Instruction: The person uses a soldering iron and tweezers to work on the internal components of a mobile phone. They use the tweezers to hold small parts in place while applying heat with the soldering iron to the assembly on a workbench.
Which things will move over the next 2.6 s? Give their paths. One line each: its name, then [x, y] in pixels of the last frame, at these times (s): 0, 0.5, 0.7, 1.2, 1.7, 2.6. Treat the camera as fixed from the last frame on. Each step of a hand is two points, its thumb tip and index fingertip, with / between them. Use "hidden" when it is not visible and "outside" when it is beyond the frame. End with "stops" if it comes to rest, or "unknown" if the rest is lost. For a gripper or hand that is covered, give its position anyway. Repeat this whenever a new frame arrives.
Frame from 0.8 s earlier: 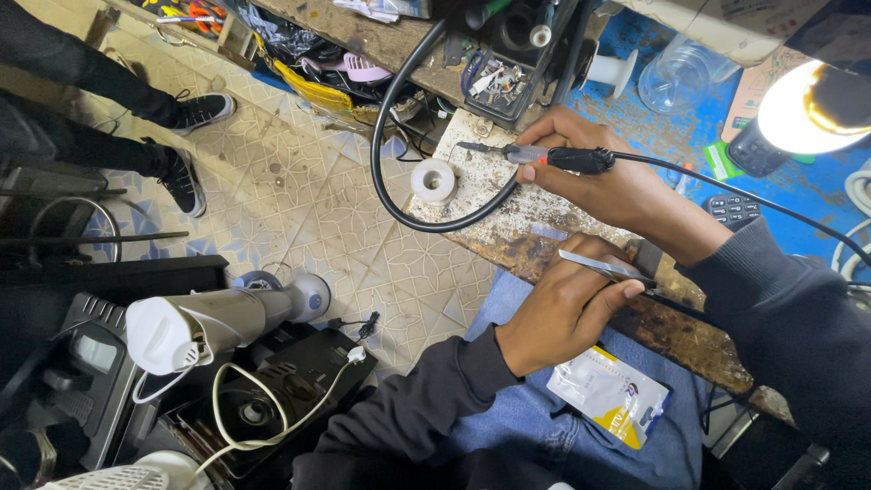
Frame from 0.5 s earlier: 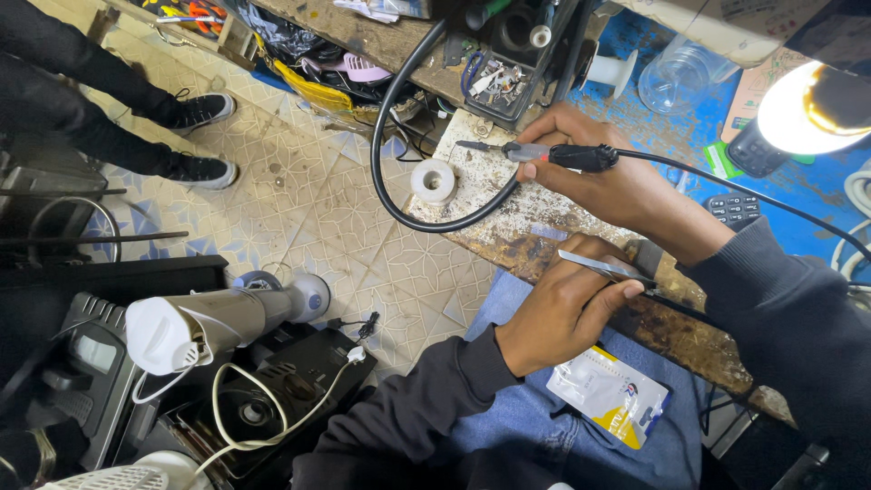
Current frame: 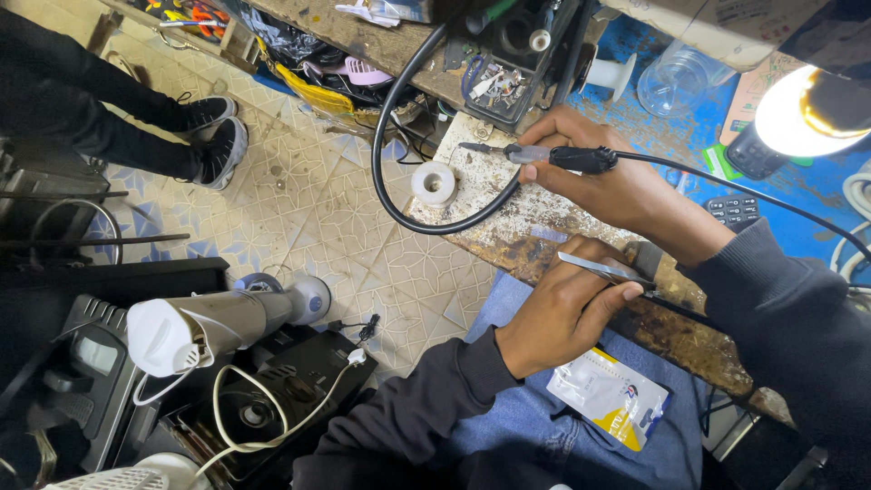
soldering iron with red light: [536, 155] [662, 251] [802, 349] [845, 415] [825, 404] [813, 400]
right hand: [526, 168]/[520, 144] [657, 261]/[636, 217] [755, 358]/[756, 314] [825, 405]/[824, 396] [804, 397]/[821, 389] [795, 395]/[816, 385]

